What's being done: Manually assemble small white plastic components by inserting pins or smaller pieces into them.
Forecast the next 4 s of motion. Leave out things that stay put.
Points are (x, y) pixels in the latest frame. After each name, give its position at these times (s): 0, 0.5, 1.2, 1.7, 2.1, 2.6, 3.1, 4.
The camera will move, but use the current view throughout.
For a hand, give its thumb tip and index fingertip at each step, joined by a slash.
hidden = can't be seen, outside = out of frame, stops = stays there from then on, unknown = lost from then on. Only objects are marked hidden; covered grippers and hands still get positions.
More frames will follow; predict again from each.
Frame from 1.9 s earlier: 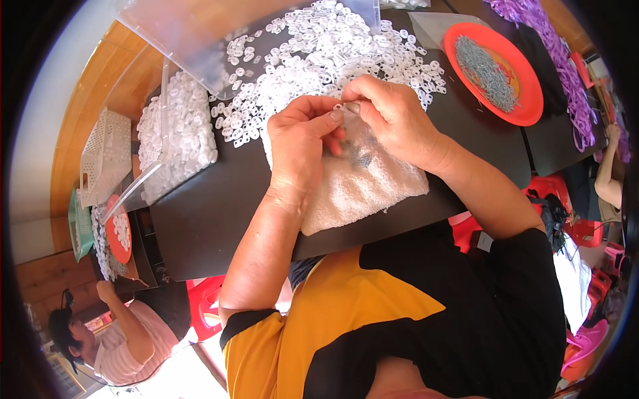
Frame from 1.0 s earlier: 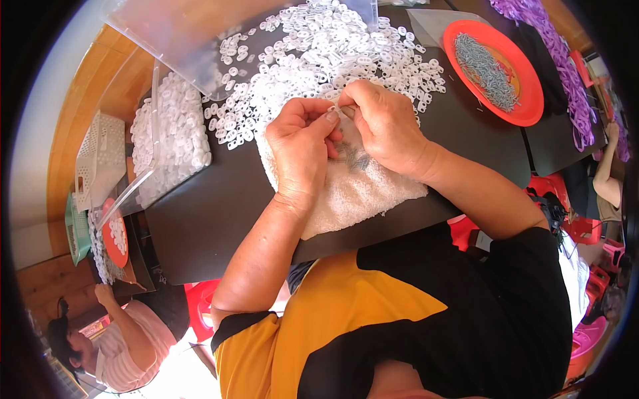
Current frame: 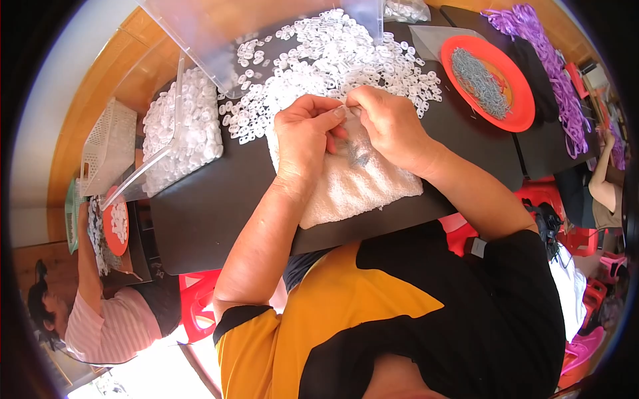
left hand: (340, 110)/(339, 106) (341, 111)/(343, 112) (347, 124)/(342, 119) (352, 123)/(348, 120) (354, 110)/(351, 109) (351, 108)/(345, 106) (339, 104)/(336, 100) (342, 110)/(341, 105)
right hand: (358, 113)/(354, 105) (362, 107)/(355, 100) (363, 99)/(358, 94) (361, 99)/(359, 96) (358, 101)/(358, 98) (356, 102)/(354, 102) (357, 104)/(355, 100) (358, 110)/(354, 104)

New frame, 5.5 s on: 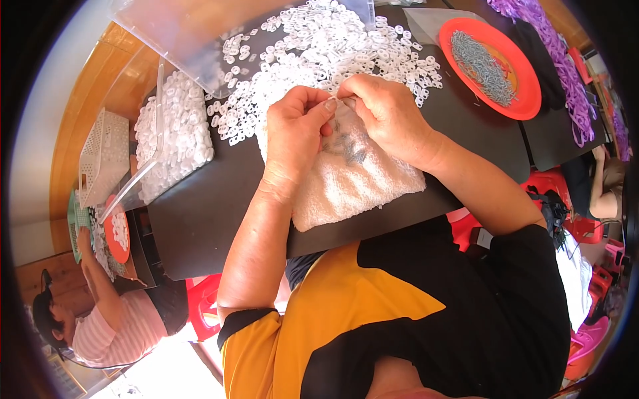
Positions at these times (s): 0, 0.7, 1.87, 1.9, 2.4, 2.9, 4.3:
right hand: (355, 102)/(347, 97) (358, 103)/(351, 96) (356, 107)/(349, 99) (356, 108)/(351, 100) (358, 104)/(350, 99) (353, 115)/(353, 108) (354, 81)/(347, 78)

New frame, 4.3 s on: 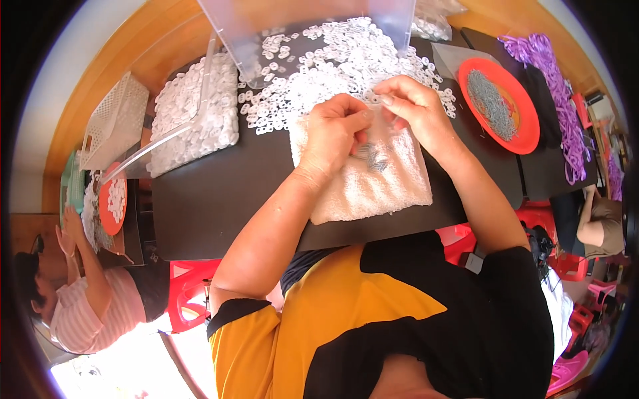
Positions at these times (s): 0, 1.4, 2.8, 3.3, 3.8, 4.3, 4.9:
white oval plastic housing: hidden (387, 118) hidden hidden hidden hidden (386, 105)
left hand: (370, 113)/(369, 117) (358, 102)/(359, 103) (368, 104)/(370, 109) (368, 104)/(368, 106) (369, 107)/(370, 109) stops
right hand: (384, 99)/(378, 95) (407, 102)/(401, 97) (380, 100)/(381, 102) (387, 105)/(386, 102) (386, 102)/(387, 100) (383, 123)/(390, 117) (391, 102)/(385, 105)

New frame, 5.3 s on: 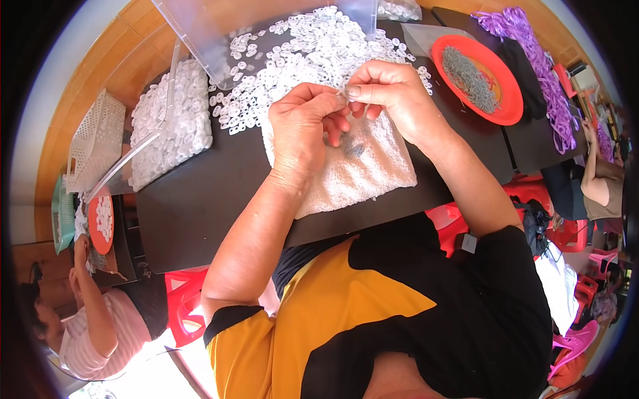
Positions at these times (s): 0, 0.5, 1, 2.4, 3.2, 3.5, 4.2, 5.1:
small white plastic insert: (341, 96) (349, 101) (348, 103) (348, 108) (345, 116) (348, 102) (348, 108) (364, 105)
white oval plastic housing: (348, 93) (356, 96) (351, 98) (353, 104) (351, 114) (352, 100) (353, 106) (369, 105)
left hand: (338, 95)/(338, 96) (357, 109)/(351, 89) (360, 111)/(350, 92) (367, 120)/(348, 103) (364, 123)/(343, 114) (362, 115)/(349, 96) (362, 116)/(350, 104) (359, 106)/(359, 98)
right hand: (351, 89)/(351, 94) (363, 93)/(358, 96) (357, 92)/(352, 104) (358, 95)/(355, 110) (354, 107)/(353, 122) (360, 95)/(357, 108) (360, 100)/(359, 112) (372, 91)/(374, 107)

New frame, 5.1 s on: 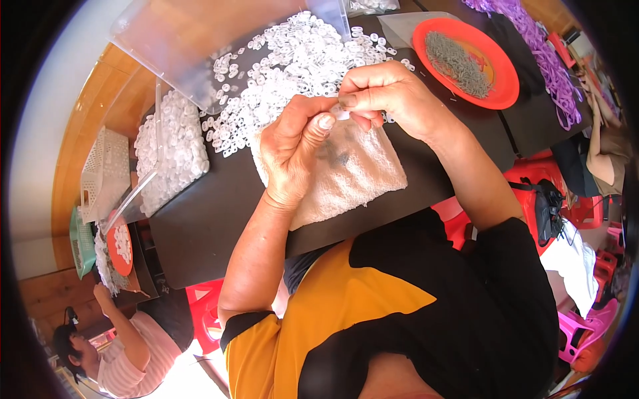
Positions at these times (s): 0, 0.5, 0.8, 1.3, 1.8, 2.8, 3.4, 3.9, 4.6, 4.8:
small white plastic insert: (339, 114) (336, 114) (332, 110) (334, 109) (323, 103) (329, 110) (334, 119) (338, 122) hidden hidden
white oval plastic housing: (341, 114) (337, 114) (333, 110) (338, 107) (324, 103) (331, 110) (335, 119) (339, 122) hidden hidden
left hand: (334, 116)/(334, 106) (338, 123)/(331, 109) (333, 120)/(323, 120) (332, 117)/(327, 115) (325, 112)/(318, 108) (340, 122)/(326, 108) (344, 127)/(330, 115) (349, 130)/(334, 120) (97, 130)/(97, 134) (121, 130)/(112, 127)
right hand: (344, 98)/(350, 114) (343, 102)/(348, 116) (340, 96)/(341, 108) (339, 107)/(336, 102) (340, 87)/(338, 103) (343, 99)/(340, 111) (343, 108)/(340, 120) (343, 106)/(343, 119) (321, 128)/(313, 129) (302, 135)/(297, 135)

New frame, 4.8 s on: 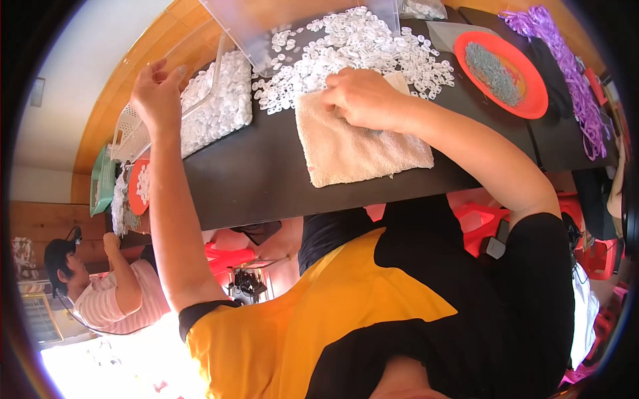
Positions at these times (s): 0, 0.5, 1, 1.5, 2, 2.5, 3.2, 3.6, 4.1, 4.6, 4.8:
left hand: (178, 68)/(170, 64) (344, 106)/(347, 113) (350, 116)/(353, 123) (352, 97)/(356, 104) (338, 74)/(340, 66) (362, 81)/(357, 77) (359, 79)/(357, 77) (353, 80)/(354, 80) (359, 85)/(358, 82) stops
right hand: (343, 109)/(339, 108) (361, 106)/(362, 101) (362, 114)/(366, 109) (365, 97)/(363, 95) (374, 93)/(374, 92) (371, 68)/(369, 72) (366, 71)/(365, 74) (370, 74)/(371, 80) (371, 80)/(373, 83) stops

